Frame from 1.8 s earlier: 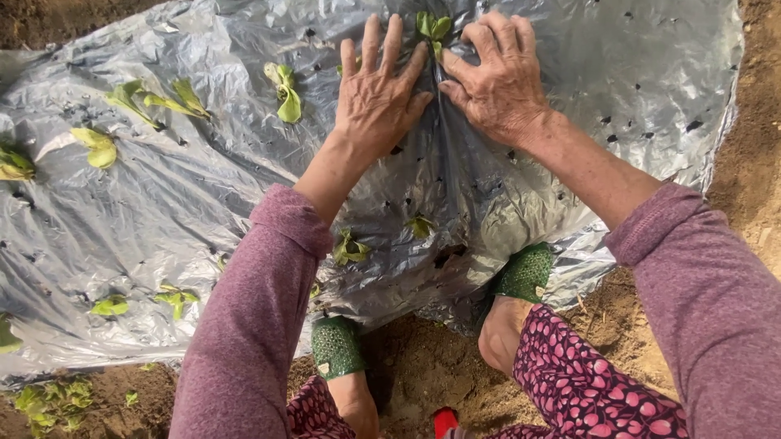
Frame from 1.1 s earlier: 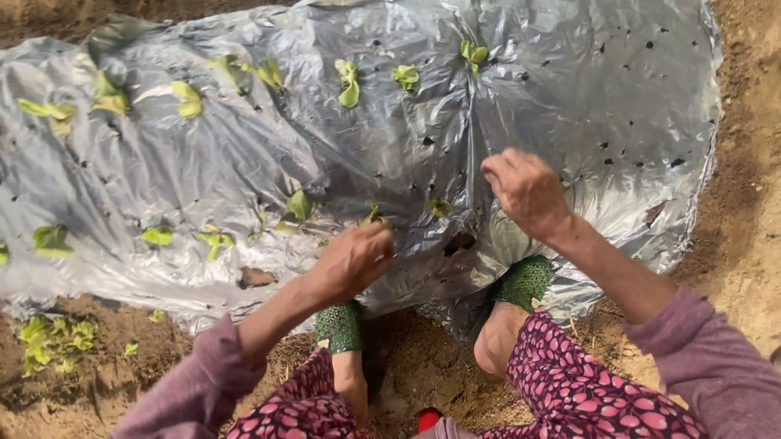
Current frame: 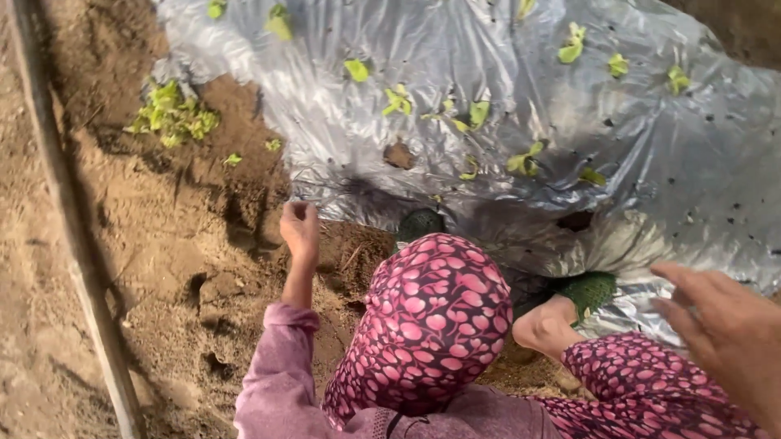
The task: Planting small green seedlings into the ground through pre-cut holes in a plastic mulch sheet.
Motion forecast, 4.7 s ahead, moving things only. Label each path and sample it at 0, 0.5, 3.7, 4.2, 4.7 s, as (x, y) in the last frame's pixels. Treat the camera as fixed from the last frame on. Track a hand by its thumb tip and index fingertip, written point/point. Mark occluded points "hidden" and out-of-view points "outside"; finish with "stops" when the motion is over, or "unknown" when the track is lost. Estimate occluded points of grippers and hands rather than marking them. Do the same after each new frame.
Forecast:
small bunch of green seedlings: hidden hidden (259, 98) (409, 162) (382, 189)
left hand: (310, 209)/(311, 205) (213, 157)/(199, 150) (266, 103)/(262, 103) (404, 177)/(407, 166) (371, 193)/(377, 187)
right hand: (655, 308)/(653, 265) (656, 246)/(655, 229) unknown

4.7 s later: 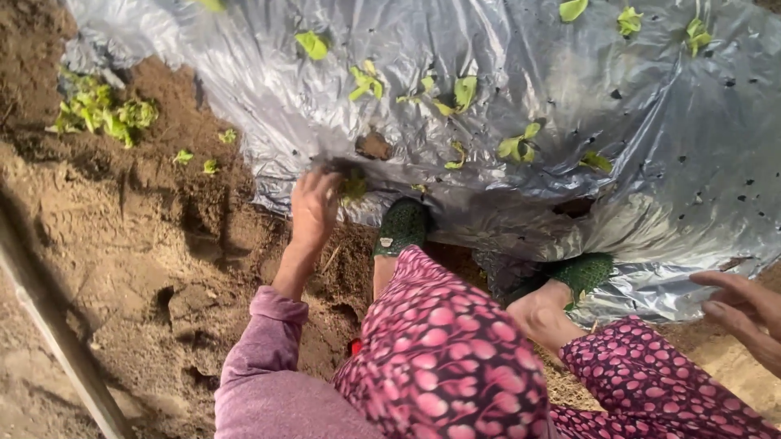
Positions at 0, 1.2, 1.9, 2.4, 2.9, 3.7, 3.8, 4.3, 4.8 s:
small green seedling: hidden hidden (567, 258) (694, 287) (726, 275) (692, 278) (698, 281) (705, 280) (672, 272)
left hand: (340, 186)/(346, 179) (342, 207)/(338, 213) (544, 267)/(547, 259) (672, 296)/(665, 275) (656, 270)/(665, 245) (687, 285)/(668, 285) (682, 282)/(665, 283) (677, 303)/(676, 272) (639, 253)/(638, 258)
right hand: (705, 307)/(694, 276) (718, 306)/(709, 280) (641, 287)/(671, 246) (691, 296)/(694, 281) (771, 313)/(747, 303) (681, 289)/(697, 249) (691, 295)/(702, 261) (709, 286)/(696, 268) (740, 275)/(688, 254)

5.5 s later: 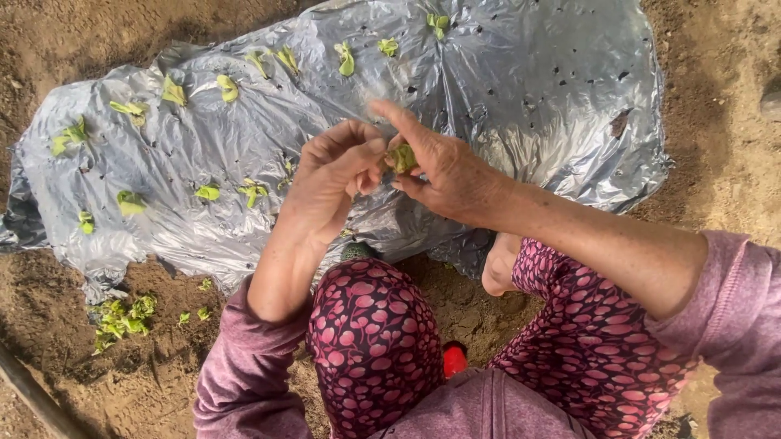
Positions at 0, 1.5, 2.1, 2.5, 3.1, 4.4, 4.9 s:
small green seedling: (402, 157) (451, 126) (585, 69) (569, 34) (605, 66) (519, 75) (518, 75)
left hand: (380, 148)/(382, 148) (428, 142)/(426, 138) (465, 93)/(465, 81) (489, 171)/(490, 173) (512, 157)/(519, 138) (495, 152)/(482, 120) (498, 148)/(484, 117)
right hand: (398, 178)/(377, 99) (441, 138)/(438, 135) (571, 81)/(567, 79) (558, 44)/(558, 39) (604, 63)/(606, 62) (516, 76)/(515, 77) (517, 75)/(515, 76)

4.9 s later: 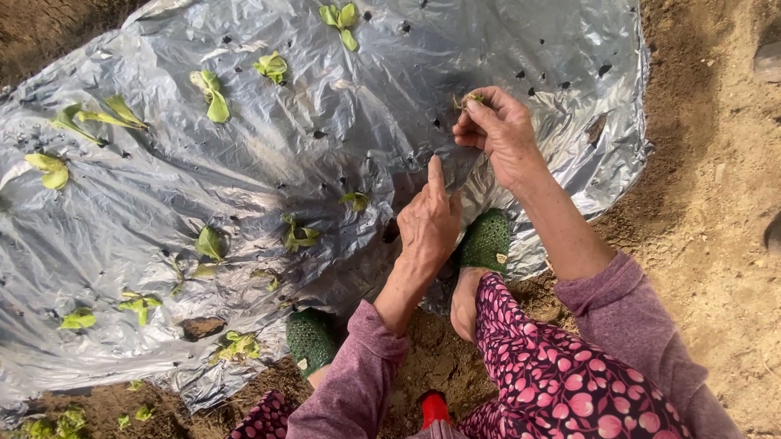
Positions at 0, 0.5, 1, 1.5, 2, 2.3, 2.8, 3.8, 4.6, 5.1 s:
small green seedling: (471, 100) (471, 98) (471, 99) (470, 97) (470, 98) (471, 98) (472, 97) (473, 97) (473, 97) (436, 107)
left hand: (455, 193)/(432, 156) (455, 194)/(431, 153) (460, 191)/(428, 153) (450, 177)/(428, 149) (439, 180)/(425, 148) (437, 178)/(426, 148) (439, 177)/(427, 149) (437, 175)/(431, 163) (446, 175)/(428, 150) (448, 180)/(428, 150)
right hand: (470, 101)/(467, 100) (469, 101)/(466, 99) (466, 102)/(468, 101) (465, 102)/(467, 100) (466, 102)/(467, 101) (466, 102)/(467, 100) (466, 102)/(467, 100) (467, 101)/(467, 101) (467, 102)/(468, 100) (429, 116)/(429, 111)

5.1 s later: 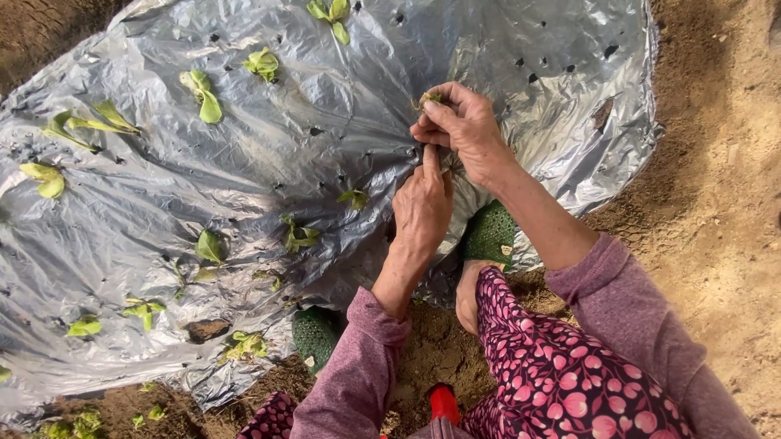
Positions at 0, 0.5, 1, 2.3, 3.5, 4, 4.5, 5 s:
small green seedling: (432, 99) (441, 94) (451, 130) (442, 142) (436, 145) (427, 140) (433, 141) (434, 145)
left hand: (448, 173)/(427, 143) (444, 192)/(431, 158) (446, 198)/(435, 163) (439, 190)/(439, 190) (432, 178)/(431, 156) (432, 182)/(434, 162) (422, 167)/(428, 151) (427, 174)/(421, 155)
right hand: (425, 108)/(425, 103) (435, 104)/(434, 100) (455, 138)/(448, 135) (447, 142)/(445, 139) (448, 148)/(447, 139) (438, 146)/(433, 144) (449, 142)/(442, 134) (456, 142)/(449, 131)

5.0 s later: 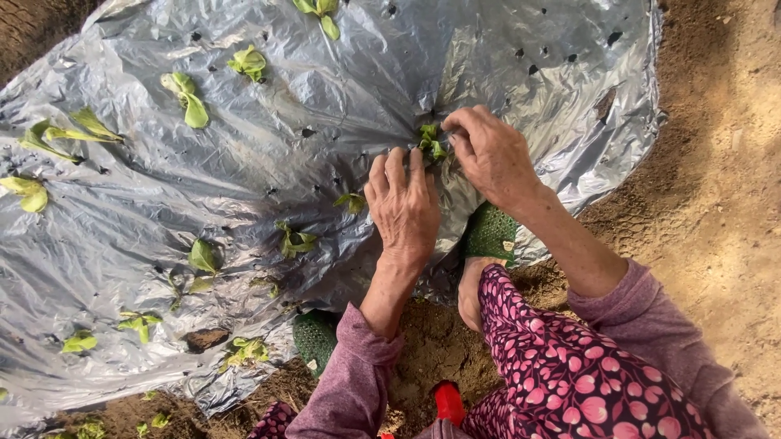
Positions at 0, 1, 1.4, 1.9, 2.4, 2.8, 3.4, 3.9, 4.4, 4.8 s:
left hand: (424, 175)/(417, 156) (416, 170)/(412, 167) (411, 164)/(407, 167) (409, 164)/(408, 167) (422, 160)/(409, 158) (422, 161)/(421, 126) (408, 169)/(414, 153) (403, 140)/(393, 140) (412, 132)/(395, 138) (415, 127)/(395, 138)
right hand: (453, 139)/(446, 129) (450, 151)/(451, 144) (447, 150)/(452, 147) (446, 147)/(453, 143) (447, 150)/(452, 146) (451, 141)/(449, 134) (445, 134)/(435, 137) (443, 138)/(434, 138) (441, 144)/(427, 140) (443, 143)/(426, 141)

